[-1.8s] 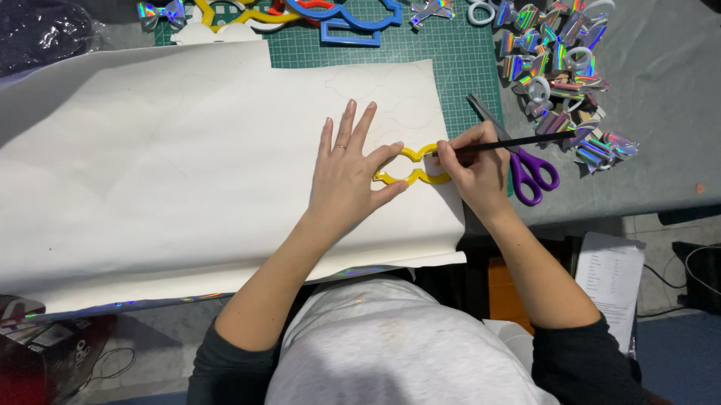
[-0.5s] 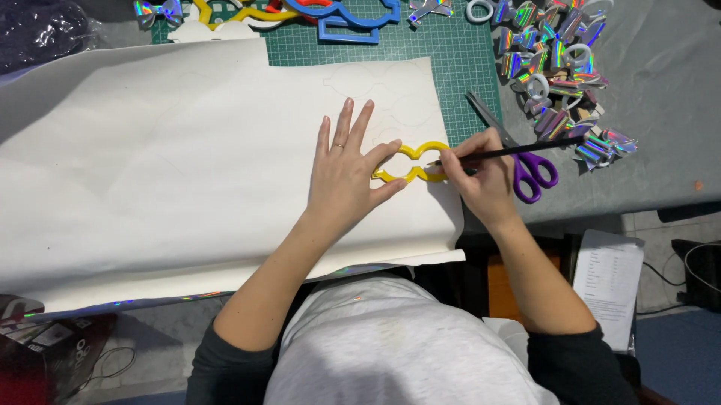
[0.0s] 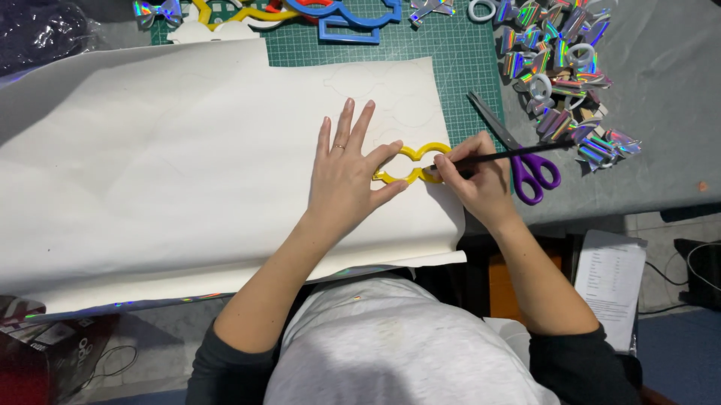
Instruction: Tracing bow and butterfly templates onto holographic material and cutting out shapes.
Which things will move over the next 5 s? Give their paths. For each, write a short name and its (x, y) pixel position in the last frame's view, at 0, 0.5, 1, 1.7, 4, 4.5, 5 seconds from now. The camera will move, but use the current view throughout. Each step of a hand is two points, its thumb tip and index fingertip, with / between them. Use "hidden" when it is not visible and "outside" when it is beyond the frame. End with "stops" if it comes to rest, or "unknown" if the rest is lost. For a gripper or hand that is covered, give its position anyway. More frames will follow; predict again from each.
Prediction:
black pencil: (501, 155) (509, 106) (513, 108) (458, 167) hidden hidden outside
yellow bow template: (415, 164) (415, 164) (415, 163) (414, 168) outside stops
left hand: (404, 188)/(399, 152) (405, 188)/(399, 152) (404, 187)/(398, 151) (351, 128)/(334, 82) (315, 84)/(304, 56) (318, 82)/(306, 54) (310, 82)/(306, 52)
right hand: (439, 158)/(457, 157) (455, 149)/(472, 142) (459, 145)/(476, 137) (425, 191)/(424, 150) unknown

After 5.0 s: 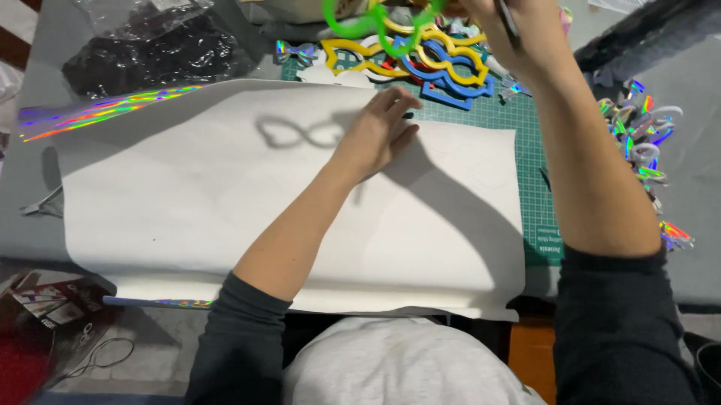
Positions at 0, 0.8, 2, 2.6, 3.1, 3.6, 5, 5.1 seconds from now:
black pencil: (507, 20) (590, 296) (577, 273) (557, 279) (556, 281) (556, 288) (554, 272) (556, 270)
green butterfly template: (381, 23) (513, 273) (505, 259) (498, 254) (501, 255) (505, 262) (499, 248) (500, 247)
white-backed holographic sheet: (287, 200) (307, 200) (322, 185) (326, 193) (317, 192) (289, 192) (323, 182) (327, 180)
left hand: (410, 130)/(415, 107) (439, 146)/(416, 125) (435, 114)/(428, 106) (471, 280)/(465, 220) (448, 350)/(460, 269) (158, 226)/(115, 240) unknown
right hand: outside (559, 264)/(549, 254) (522, 280)/(548, 235) (500, 288)/(545, 234) (504, 273)/(545, 235) (507, 277)/(541, 243) (503, 274)/(538, 225) (503, 273)/(541, 223)

